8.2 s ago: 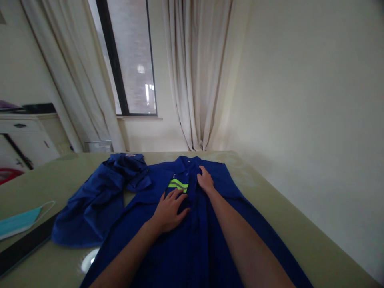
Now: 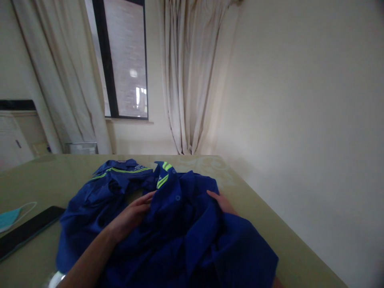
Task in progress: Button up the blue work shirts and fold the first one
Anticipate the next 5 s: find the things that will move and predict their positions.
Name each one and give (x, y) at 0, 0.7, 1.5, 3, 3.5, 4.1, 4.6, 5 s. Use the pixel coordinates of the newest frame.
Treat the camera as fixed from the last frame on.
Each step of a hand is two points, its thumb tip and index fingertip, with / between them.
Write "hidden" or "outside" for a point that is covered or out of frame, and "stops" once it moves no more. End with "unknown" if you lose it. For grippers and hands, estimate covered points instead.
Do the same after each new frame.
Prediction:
blue short-sleeved work shirt with neon chest stripes: (183, 232) (176, 236) (176, 236) (176, 236) (176, 235) (176, 235) (167, 219) (171, 222)
left hand: (154, 207)/(160, 192) (154, 203)/(149, 194) (148, 205)/(149, 202) (148, 206)/(149, 202) (148, 206)/(150, 202) (148, 206)/(150, 202) (110, 149)/(94, 142) (169, 216)/(167, 200)
right hand: (204, 194)/(202, 187) (184, 213)/(183, 196) (184, 212)/(183, 196) (183, 212)/(183, 196) (184, 212)/(182, 196) (184, 212)/(182, 196) (202, 196)/(204, 183) (216, 187)/(211, 182)

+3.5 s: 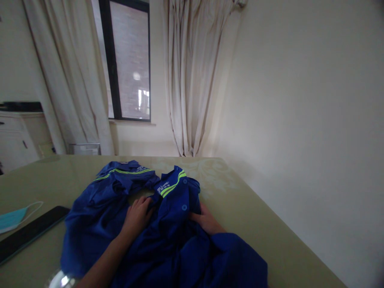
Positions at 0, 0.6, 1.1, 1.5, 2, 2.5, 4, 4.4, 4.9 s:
blue short-sleeved work shirt with neon chest stripes: (178, 238) (178, 238) (170, 221) (173, 224) (177, 225) (175, 219) (176, 200) (176, 195) (174, 197)
left hand: (151, 207)/(152, 203) (150, 208)/(152, 204) (114, 150)/(100, 144) (171, 218)/(169, 202) (178, 228)/(184, 209) (193, 250)/(202, 224) (183, 231)/(178, 210) (157, 204)/(162, 201) (158, 215)/(158, 222)
right hand: (186, 214)/(184, 198) (186, 214)/(185, 198) (205, 198)/(206, 186) (218, 190)/(214, 184) (221, 188)/(220, 184) (195, 159)/(205, 151) (185, 205)/(185, 195) (169, 231)/(172, 219) (188, 217)/(180, 209)

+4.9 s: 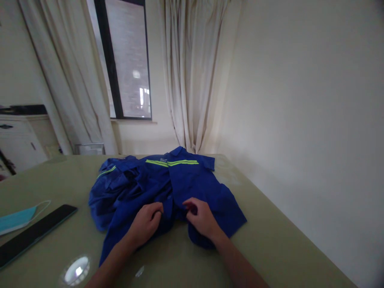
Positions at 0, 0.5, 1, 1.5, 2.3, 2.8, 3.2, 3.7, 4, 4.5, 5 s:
blue short-sleeved work shirt with neon chest stripes: (176, 194) (177, 200) (178, 204) stops
left hand: (159, 213)/(160, 220) (177, 240)/(180, 234) (170, 207)/(162, 212) (171, 208)/(163, 214) (183, 229)/(185, 230) (183, 226)/(176, 226) (175, 228)/(172, 231) (176, 217)/(175, 217) (175, 215)/(174, 218) (176, 217)/(176, 219) (175, 213)/(174, 215)
right hand: (190, 214)/(182, 206) (199, 194)/(200, 191) (181, 259)/(174, 210) (191, 220)/(179, 209) (181, 215)/(181, 209) (183, 210)/(185, 217) (180, 213)/(185, 213) (181, 212)/(183, 212) (182, 215)/(179, 210) (180, 216)/(179, 215) (182, 208)/(183, 208)

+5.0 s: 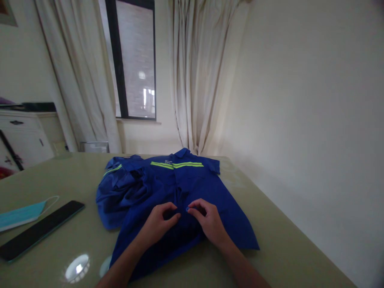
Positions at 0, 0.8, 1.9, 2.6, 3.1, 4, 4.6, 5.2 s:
left hand: (181, 213)/(179, 215) (184, 215)/(183, 217) (183, 217)/(181, 215) (183, 264)/(189, 253) (174, 227)/(185, 224) (183, 222)/(184, 223) (183, 218)/(192, 213) (182, 220)/(192, 210)
right hand: (189, 209)/(189, 209) (185, 216)/(184, 216) (183, 223)/(185, 221) (185, 218)/(187, 216) (191, 227)/(181, 211) (187, 211)/(189, 205) (191, 206)/(189, 201) (190, 211)/(188, 204)

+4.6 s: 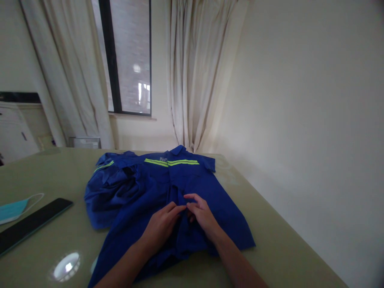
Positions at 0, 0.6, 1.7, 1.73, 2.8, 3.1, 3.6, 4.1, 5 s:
blue short-sleeved work shirt with neon chest stripes: (175, 204) (176, 205) (177, 205) (177, 205) (178, 205) (178, 204) (177, 205) (176, 205) (176, 220)
left hand: (177, 215)/(186, 209) (176, 216)/(186, 207) (172, 213)/(177, 214) (172, 213)/(177, 214) (175, 215)/(179, 214) (173, 212)/(180, 208) (178, 212)/(179, 211) (175, 217)/(179, 213) (165, 246)/(173, 230)
right hand: (185, 203)/(183, 198) (184, 207)/(182, 200) (192, 207)/(189, 211) (191, 207)/(188, 211) (183, 214)/(178, 213) (181, 208)/(175, 214) (183, 211)/(180, 213) (182, 211)/(180, 212) (179, 204)/(176, 202)

